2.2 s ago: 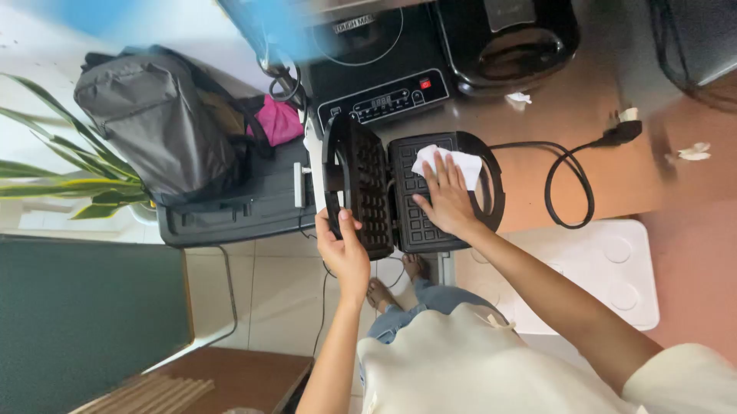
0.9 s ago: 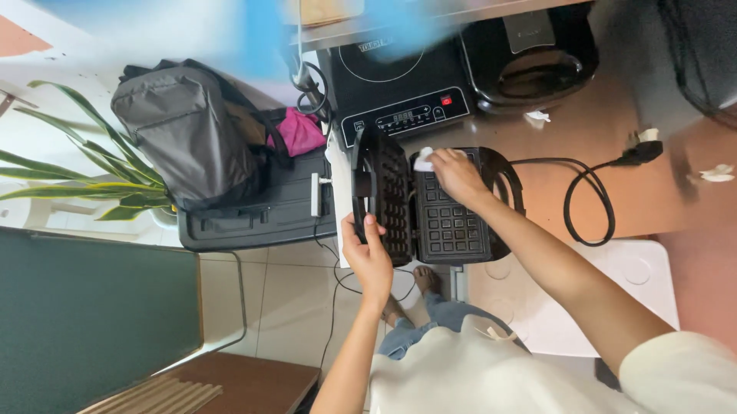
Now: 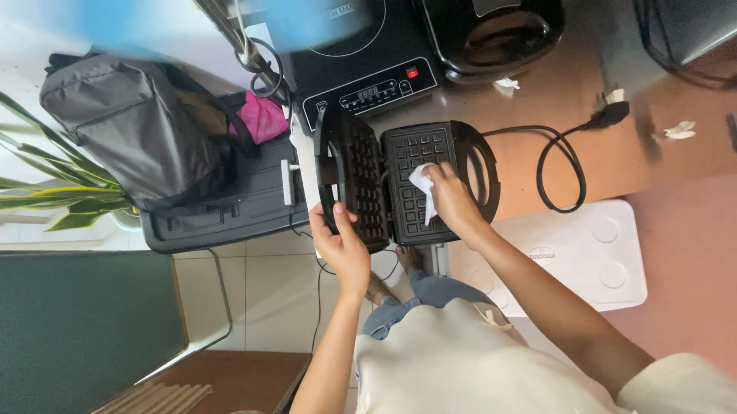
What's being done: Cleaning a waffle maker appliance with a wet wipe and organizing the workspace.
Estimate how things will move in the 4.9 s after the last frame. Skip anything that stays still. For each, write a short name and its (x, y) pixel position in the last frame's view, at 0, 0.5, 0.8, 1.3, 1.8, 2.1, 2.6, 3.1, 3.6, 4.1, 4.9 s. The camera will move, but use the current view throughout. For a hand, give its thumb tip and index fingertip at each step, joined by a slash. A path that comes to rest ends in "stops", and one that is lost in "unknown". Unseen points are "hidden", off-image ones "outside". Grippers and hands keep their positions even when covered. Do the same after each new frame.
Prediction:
white wet wipe: (424, 186) (393, 172) (392, 170) (394, 169) (392, 163) (433, 156) (438, 145) (435, 135) (387, 124) (433, 121) (387, 137)
right hand: (435, 190)/(425, 175) (400, 206)/(395, 173) (405, 192)/(400, 186) (415, 190)/(408, 185) (412, 176)/(406, 174) (451, 169)/(447, 167) (446, 157)/(444, 152) (445, 146)/(440, 141) (403, 139)/(402, 137) (437, 139)/(440, 140) (399, 159)/(397, 155)

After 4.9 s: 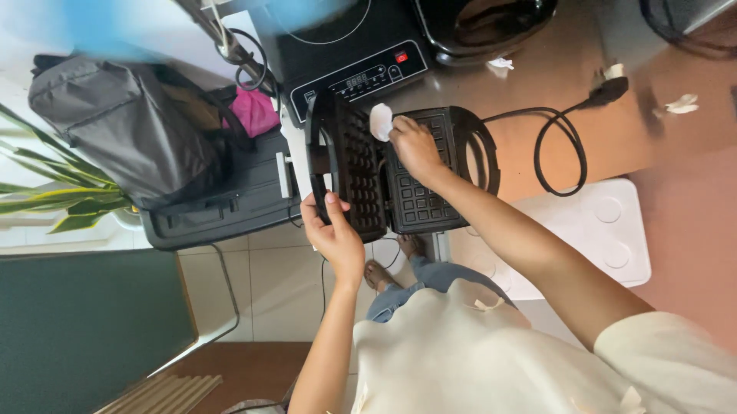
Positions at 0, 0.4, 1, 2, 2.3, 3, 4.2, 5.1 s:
white wet wipe: (381, 122) (388, 155) (438, 154) (439, 171) (386, 179) (455, 182) (457, 187) (430, 136)
left hand: (329, 193)/(331, 196) (331, 192)/(332, 194) (332, 189)/(332, 189) (333, 180)/(334, 181) (337, 179)/(336, 182) (328, 181)/(330, 183) (334, 180)/(336, 184) (338, 185)/(340, 187)
right hand: (395, 144)/(392, 140) (405, 172)/(401, 170) (463, 170)/(454, 166) (460, 184)/(456, 182) (409, 194)/(399, 188) (454, 196)/(453, 192) (461, 206)/(461, 191) (426, 167)/(433, 140)

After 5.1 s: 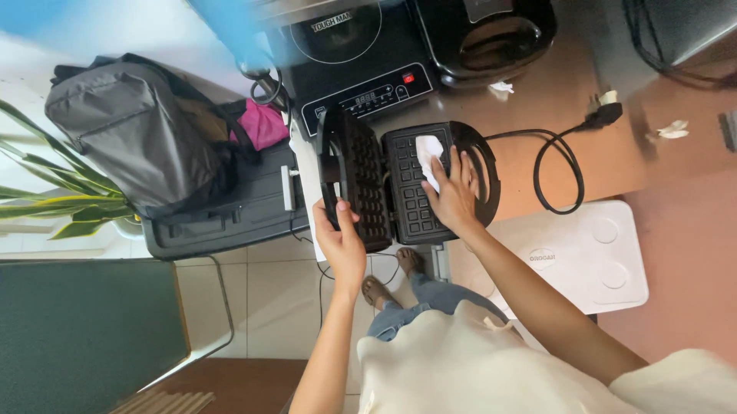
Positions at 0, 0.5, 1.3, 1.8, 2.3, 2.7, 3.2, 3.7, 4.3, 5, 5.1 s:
white wet wipe: (430, 156) (430, 163) (402, 185) (400, 211) (392, 196) (392, 205) (398, 233) (405, 231) (407, 220) (415, 217) (439, 214)
right hand: (425, 186)/(432, 160) (441, 188)/(434, 167) (409, 226)/(405, 195) (401, 256)/(399, 219) (405, 201)/(403, 196) (406, 211)/(404, 208) (412, 248)/(406, 240) (421, 240)/(417, 233) (423, 229)/(419, 224) (427, 226)/(422, 222) (454, 221)/(448, 216)

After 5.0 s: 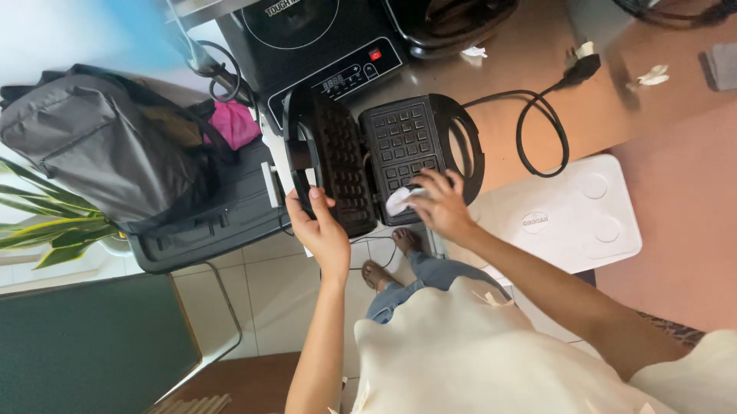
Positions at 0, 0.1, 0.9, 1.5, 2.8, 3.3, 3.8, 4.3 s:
white wet wipe: (401, 200) (425, 193) (433, 182) (412, 169) (442, 206) (405, 215) (438, 159) (422, 169)
right hand: (415, 207)/(408, 204) (442, 199)/(435, 195) (443, 189)/(437, 184) (419, 196)/(419, 190) (455, 214)/(444, 205) (422, 227)/(408, 216) (445, 155)/(437, 142) (432, 185)/(426, 172)

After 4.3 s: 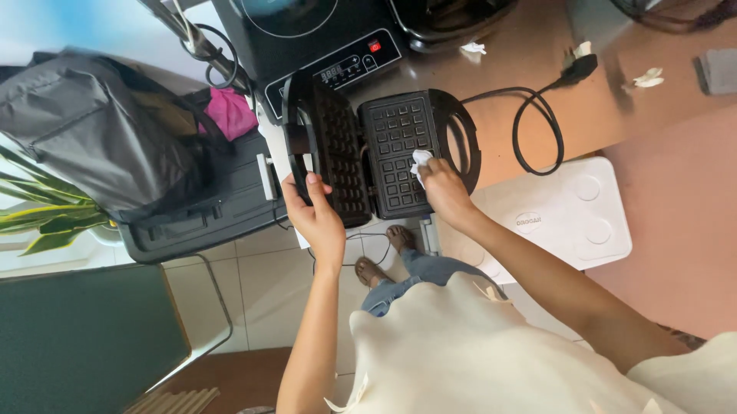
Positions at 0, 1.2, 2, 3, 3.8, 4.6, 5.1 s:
white wet wipe: (420, 164) (421, 173) (421, 181) (430, 188) (383, 193) (358, 173) (355, 169)
right hand: (429, 181)/(424, 168) (419, 180)/(415, 174) (419, 180)/(425, 179) (449, 198)/(433, 193) (394, 193)/(379, 182) (358, 170)/(356, 166) (355, 167)/(359, 154)

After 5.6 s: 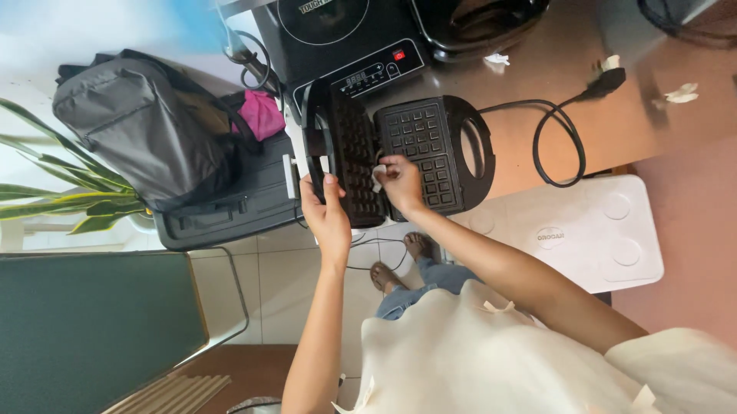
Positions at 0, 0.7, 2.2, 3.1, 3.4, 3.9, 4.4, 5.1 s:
white wet wipe: (379, 176) (353, 168) (356, 171) (394, 218) (378, 199) (413, 107) (427, 98) (444, 101)
left hand: (329, 174)/(332, 181) (325, 175)/(329, 179) (334, 181)/(330, 172) (345, 187)/(335, 171) (342, 188)/(332, 171) (340, 185)/(332, 168) (338, 184)/(330, 166) (342, 179)/(337, 167)
right hand: (377, 173)/(381, 161) (348, 170)/(354, 150) (358, 174)/(360, 163) (393, 219)/(389, 212) (381, 204)/(381, 193) (418, 113)/(413, 105) (438, 111)/(426, 107) (454, 115)/(439, 107)

